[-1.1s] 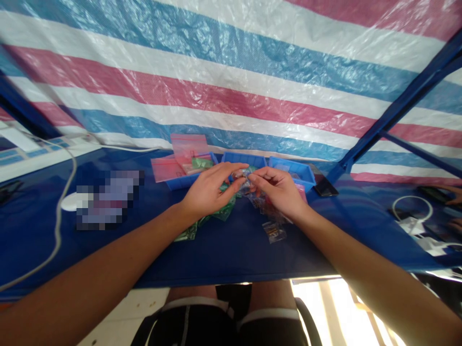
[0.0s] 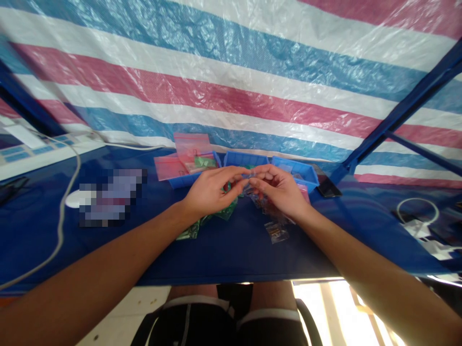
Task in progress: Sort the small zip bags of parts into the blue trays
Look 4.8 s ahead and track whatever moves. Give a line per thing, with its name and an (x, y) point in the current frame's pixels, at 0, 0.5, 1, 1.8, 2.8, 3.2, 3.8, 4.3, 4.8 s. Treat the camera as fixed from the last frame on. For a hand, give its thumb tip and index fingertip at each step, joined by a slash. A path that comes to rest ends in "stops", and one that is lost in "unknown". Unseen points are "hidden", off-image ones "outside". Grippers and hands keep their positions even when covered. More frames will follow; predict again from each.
small clear zip bag of parts: (249, 185) (248, 186) (250, 189) (248, 192) (255, 184) (249, 183) (250, 180) (249, 181) (252, 175)
left hand: (245, 184)/(249, 174) (244, 186)/(249, 178) (246, 193)/(251, 182) (244, 196)/(250, 186) (252, 190)/(255, 182) (248, 178)/(246, 174) (249, 182)/(249, 163) (245, 179)/(247, 161) (253, 193)/(256, 166)
right hand: (251, 182)/(252, 175) (250, 181)/(251, 177) (248, 183)/(250, 181) (246, 187)/(246, 189) (247, 189)/(250, 173) (250, 180)/(255, 165) (254, 176)/(256, 167) stops

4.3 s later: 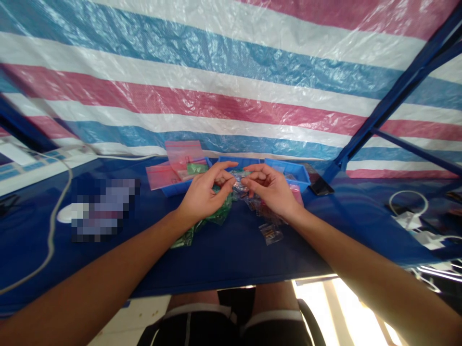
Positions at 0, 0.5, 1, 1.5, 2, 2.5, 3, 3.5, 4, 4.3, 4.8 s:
small clear zip bag of parts: (240, 185) (243, 179) (239, 186) (245, 184) (241, 184) (240, 186) (239, 188) (239, 189) (251, 202) (245, 191) (243, 183)
left hand: (236, 184)/(237, 166) (245, 197)/(245, 170) (236, 181)/(236, 177) (243, 195)/(248, 174) (235, 183)/(239, 178) (235, 184)/(240, 178) (236, 187)/(241, 179) (237, 189)/(242, 182) (243, 200)/(242, 213) (242, 198)/(248, 176) (240, 187)/(243, 180)
right hand: (243, 180)/(245, 172) (245, 179)/(246, 169) (247, 177)/(242, 177) (249, 174)/(251, 182) (246, 176)/(245, 180) (240, 186)/(242, 186) (239, 189)/(241, 189) (238, 190)/(242, 192) (248, 192)/(248, 195) (247, 181)/(246, 183) (246, 176)/(247, 177)

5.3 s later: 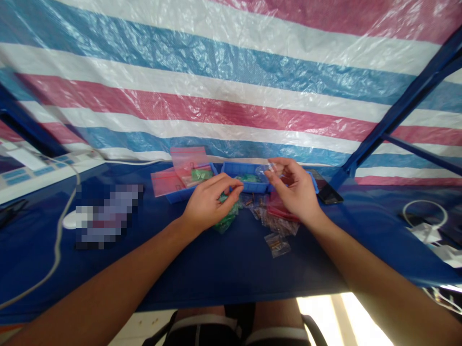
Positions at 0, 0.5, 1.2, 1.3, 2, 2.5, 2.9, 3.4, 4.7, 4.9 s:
small clear zip bag of parts: (273, 173) (300, 169) (286, 180) stops
small clear zip bag of parts: (248, 202) (248, 202) (248, 202) (248, 202) hidden hidden (251, 195) (245, 192) (248, 192) (248, 187)
left hand: (241, 191)/(243, 187) (211, 173)/(212, 168) (217, 175)/(215, 168) (220, 177)/(222, 169) (234, 187)/(243, 179) (241, 197)/(246, 191) (249, 205)/(253, 173) (241, 191)/(245, 169) (242, 195)/(250, 186) (240, 192)/(247, 185)
right hand: (269, 175)/(268, 167) (296, 166)/(293, 160) (285, 171)/(286, 173) (272, 181)/(271, 179) (240, 217)/(232, 209) (250, 206)/(239, 208) (251, 189)/(251, 186) (247, 193)/(248, 183) (253, 187)/(250, 177) (252, 189)/(249, 184)

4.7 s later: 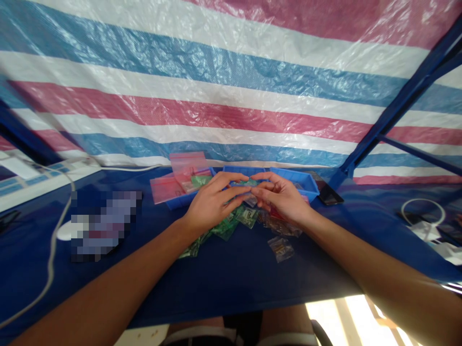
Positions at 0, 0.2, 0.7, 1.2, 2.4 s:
small clear zip bag of parts: (250, 195) (250, 190) (252, 188) (293, 168) (286, 186)
left hand: (244, 198)/(252, 190) (243, 195)/(250, 188) (245, 198)/(249, 178) (243, 196)/(248, 189) (243, 199)/(248, 195)
right hand: (255, 190)/(252, 180) (255, 192)/(251, 187) (258, 190)/(258, 182) (291, 168)/(287, 164) (253, 218)/(245, 215)

